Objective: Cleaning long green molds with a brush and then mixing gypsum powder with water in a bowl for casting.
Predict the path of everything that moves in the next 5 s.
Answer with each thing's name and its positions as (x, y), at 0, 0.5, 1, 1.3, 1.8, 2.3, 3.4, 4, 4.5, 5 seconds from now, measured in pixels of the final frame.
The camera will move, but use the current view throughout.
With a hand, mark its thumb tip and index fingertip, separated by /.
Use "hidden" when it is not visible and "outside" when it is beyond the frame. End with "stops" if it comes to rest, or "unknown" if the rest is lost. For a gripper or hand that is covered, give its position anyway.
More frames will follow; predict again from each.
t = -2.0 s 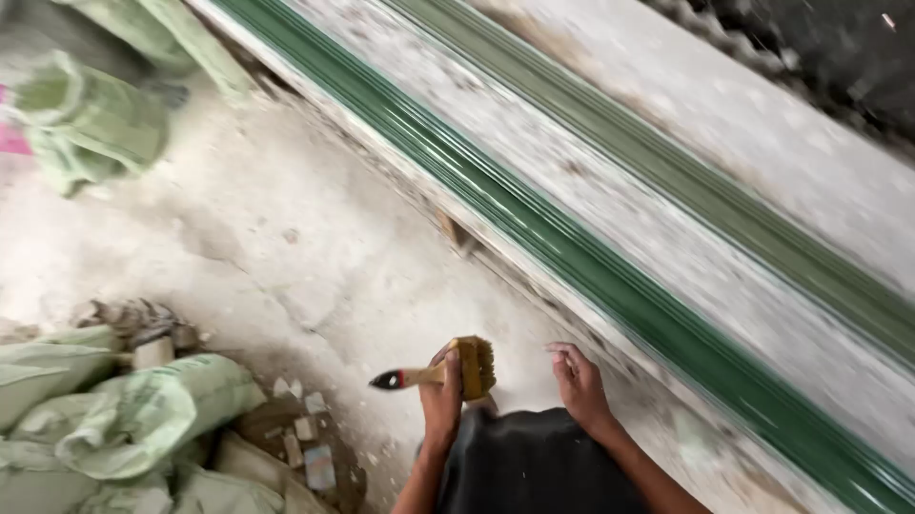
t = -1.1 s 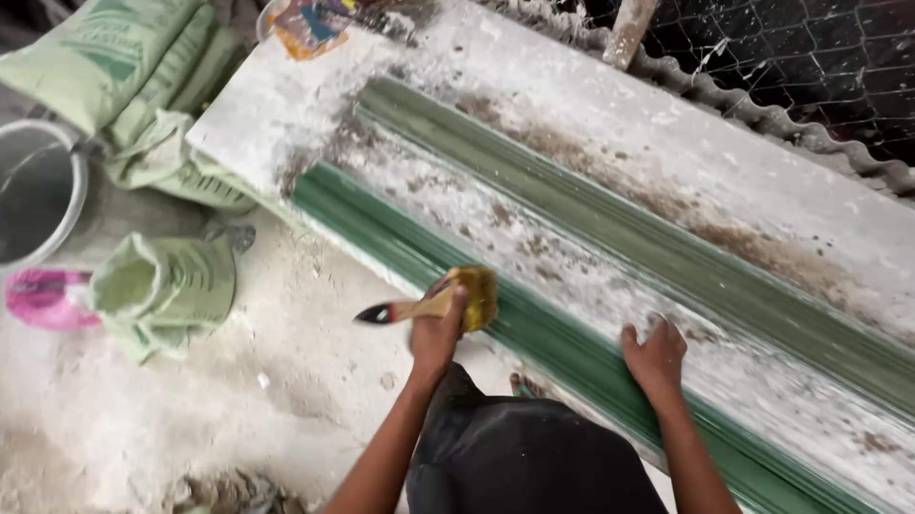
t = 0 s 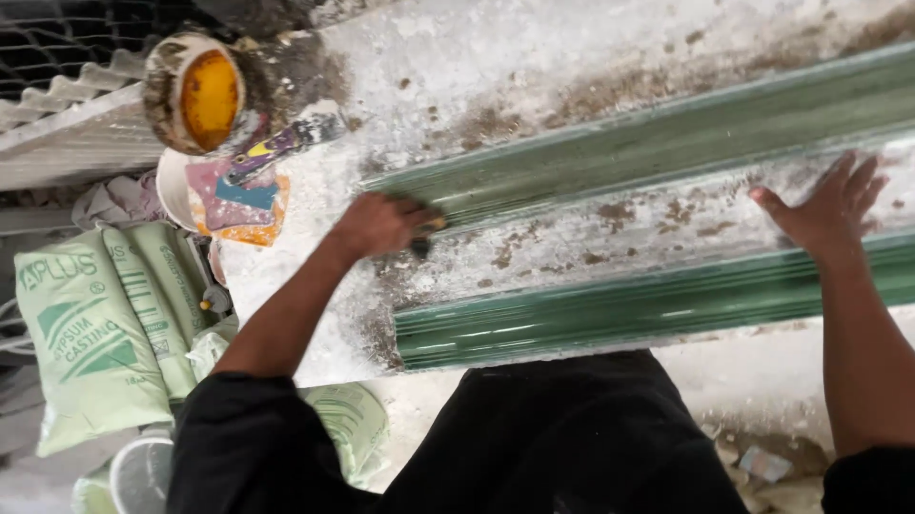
wide paintbrush with wooden handle: (426, 228) (797, 145) outside outside outside outside outside outside outside (565, 155)
left hand: (420, 239)/(435, 214) (780, 159)/(797, 140) outside outside outside outside outside outside outside (566, 169)/(562, 130)
right hand: (751, 199)/(858, 157) (733, 191)/(826, 161) outside outside outside outside outside outside outside (823, 197)/(900, 139)

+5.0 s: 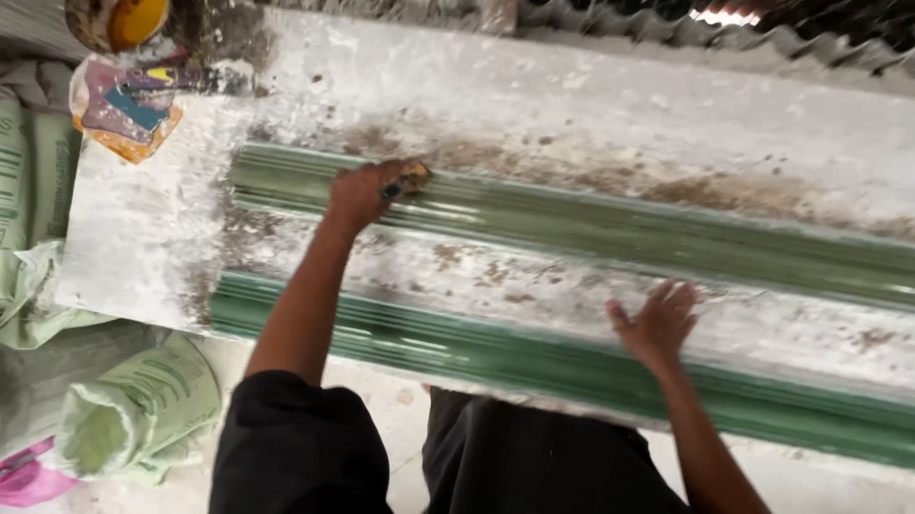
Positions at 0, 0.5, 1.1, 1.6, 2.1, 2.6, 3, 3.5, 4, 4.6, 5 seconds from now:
wide paintbrush with wooden handle: (407, 180) (221, 153) (446, 177) (870, 246) outside outside outside outside outside (717, 266) (414, 207)
left hand: (405, 193)/(411, 158) (234, 164)/(238, 134) (469, 180)/(443, 193) (847, 244)/(794, 242) outside outside outside outside outside (704, 249)/(668, 244) (431, 199)/(403, 202)
right hand: (609, 306)/(675, 283) (629, 310)/(702, 287) (616, 307)/(674, 289) (891, 466)/(896, 439) outside outside outside outside outside (778, 370)/(769, 348) (541, 331)/(534, 317)

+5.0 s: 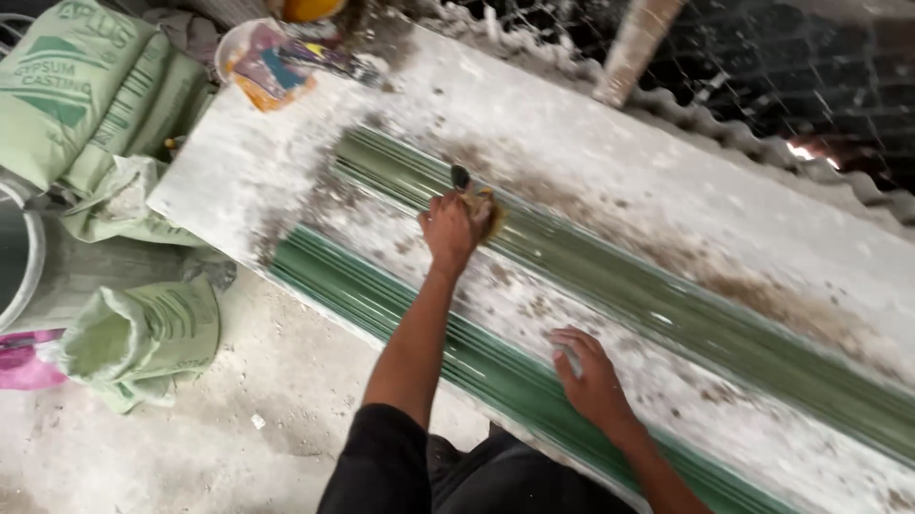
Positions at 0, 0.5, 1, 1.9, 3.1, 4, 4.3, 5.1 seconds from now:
wide paintbrush with wooden handle: (476, 204) (246, 60) outside stops
plaster-coated orange mixing bucket: (243, 50) (243, 50) (243, 50) (259, 64) (155, 125) stops
small white plastic scoop: hidden hidden (274, 77) (274, 77) (210, 161) (243, 168) (233, 167) (210, 158)
left hand: (490, 206)/(464, 202) (285, 69)/(275, 83) outside/(358, 0) (237, 103)/(225, 99) (108, 126)/(103, 90) (161, 116)/(189, 127) (145, 112)/(170, 115) (142, 123)/(173, 59)
right hand: (555, 354)/(551, 341) (350, 221)/(350, 216) (265, 110)/(275, 86) (262, 112)/(277, 92) (136, 131)/(138, 100) (167, 105)/(188, 125) (195, 119)/(197, 125) (179, 170)/(197, 138)

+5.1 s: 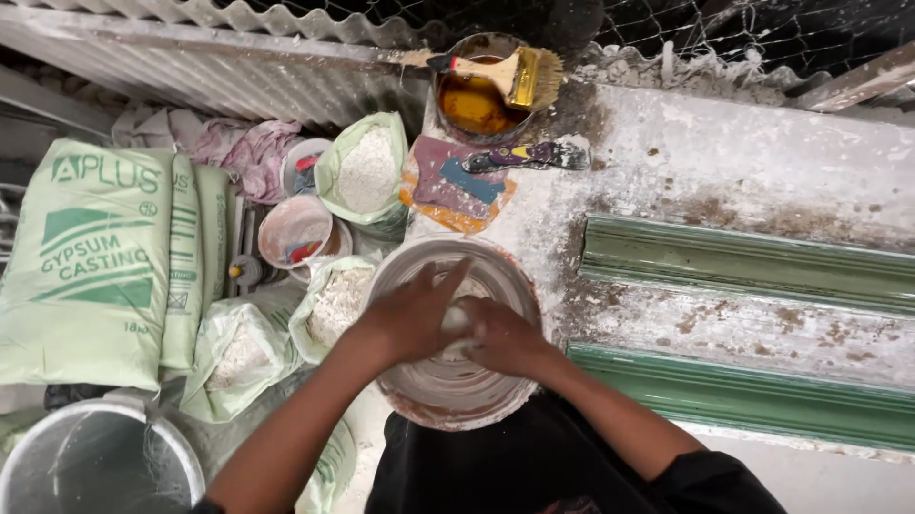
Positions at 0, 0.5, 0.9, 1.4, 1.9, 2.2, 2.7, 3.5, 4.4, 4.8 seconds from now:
plaster-coated orange mixing bucket: (452, 333) (452, 333) (452, 333) (452, 333) (452, 333) (452, 333) (452, 333) (469, 308) (433, 302) (454, 296)
small white plastic scoop: (457, 320) (445, 311) (442, 304) (437, 308) (457, 299) (444, 288) (459, 269) (518, 213) stops
putty knife with purple and yellow handle: (532, 157) (541, 152) (341, 293) (382, 396) (332, 394) (392, 376) (235, 343) (442, 214) stops
left hand: (479, 342)/(466, 254) (525, 156)/(526, 151) (356, 333)/(329, 304) (426, 443)/(411, 426) (364, 435)/(369, 424) (416, 418)/(417, 420) (295, 378)/(293, 362) (369, 225)/(405, 217) (346, 333)/(333, 309) (408, 254)/(397, 240)
right hand: (468, 355)/(456, 309) (452, 337)/(460, 278) (453, 336)/(463, 287) (451, 348)/(440, 300) (453, 339)/(457, 289) (453, 335)/(450, 290) (472, 273)/(471, 263) (569, 210)/(548, 230) (451, 252)/(452, 201) (496, 285)/(501, 247)

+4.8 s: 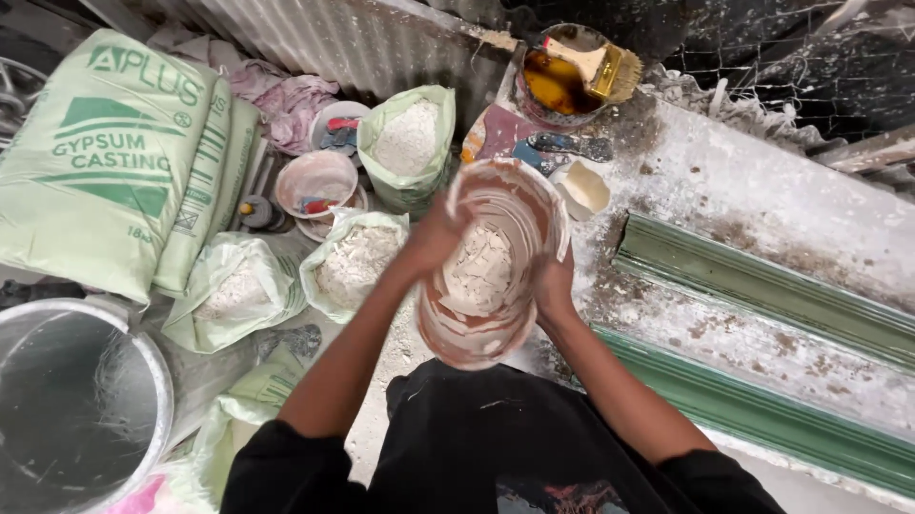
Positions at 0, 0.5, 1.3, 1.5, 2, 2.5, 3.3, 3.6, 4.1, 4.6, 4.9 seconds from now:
plaster-coated orange mixing bucket: (492, 264) (472, 273) (525, 306) (518, 308) (523, 322) (502, 274) (472, 262) (470, 268) (480, 277) (473, 269) (482, 269)
putty knife with purple and yellow handle: (519, 172) (519, 172) (519, 172) (519, 172) (517, 180) (533, 282) (538, 297) (566, 292) (477, 291) (546, 294) (566, 315)
left hand: (472, 205)/(457, 194) (397, 278)/(384, 246) (489, 278)/(476, 239) (438, 193)/(448, 215) (496, 201)/(500, 180) (501, 302)/(492, 257) (494, 266)/(490, 262) (510, 277)/(508, 266) (467, 305)/(461, 285) (525, 302)/(522, 266) (538, 313)/(541, 278)
right hand: (540, 258)/(548, 226) (527, 226)/(539, 191) (591, 269)/(595, 236) (592, 284)/(591, 250) (594, 263)/(598, 251) (571, 226)/(562, 210) (544, 188)/(532, 181) (538, 196)/(527, 187) (559, 218)/(534, 219) (550, 214)/(532, 202) (562, 217)/(544, 206)

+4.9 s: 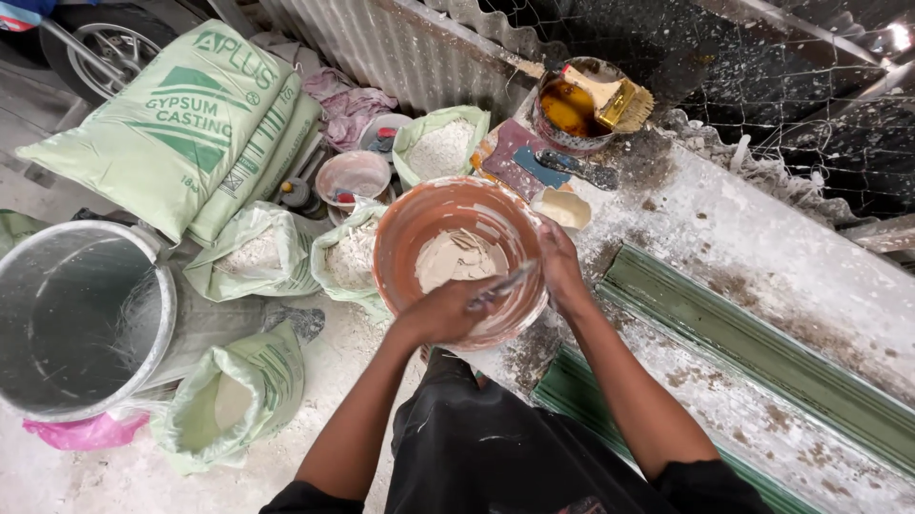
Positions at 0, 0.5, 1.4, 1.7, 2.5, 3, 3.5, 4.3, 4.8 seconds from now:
plaster-coated orange mixing bucket: (460, 263) (454, 265) (453, 274) (484, 250) (453, 254) (457, 251) (448, 247) (437, 250) (436, 244)
putty knife with purple and yellow handle: (497, 288) (447, 235) (488, 293) (473, 254) (508, 325) (481, 320) (465, 264) (453, 268) (446, 255)
left hand: (492, 302)/(504, 272) (443, 253)/(461, 254) (476, 311)/(492, 305) (472, 285)/(478, 262) (511, 273)/(506, 272) (524, 295)/(523, 269) (498, 258)/(496, 256) (478, 233)/(479, 218) (478, 217)/(473, 210)
right hand: (542, 224)/(530, 214) (539, 236)/(530, 221) (539, 227)/(527, 217) (567, 212)/(556, 200) (480, 208)/(468, 188) (482, 196)/(469, 179) (451, 188)/(442, 173) (408, 187)/(409, 181) (408, 180)/(409, 180)

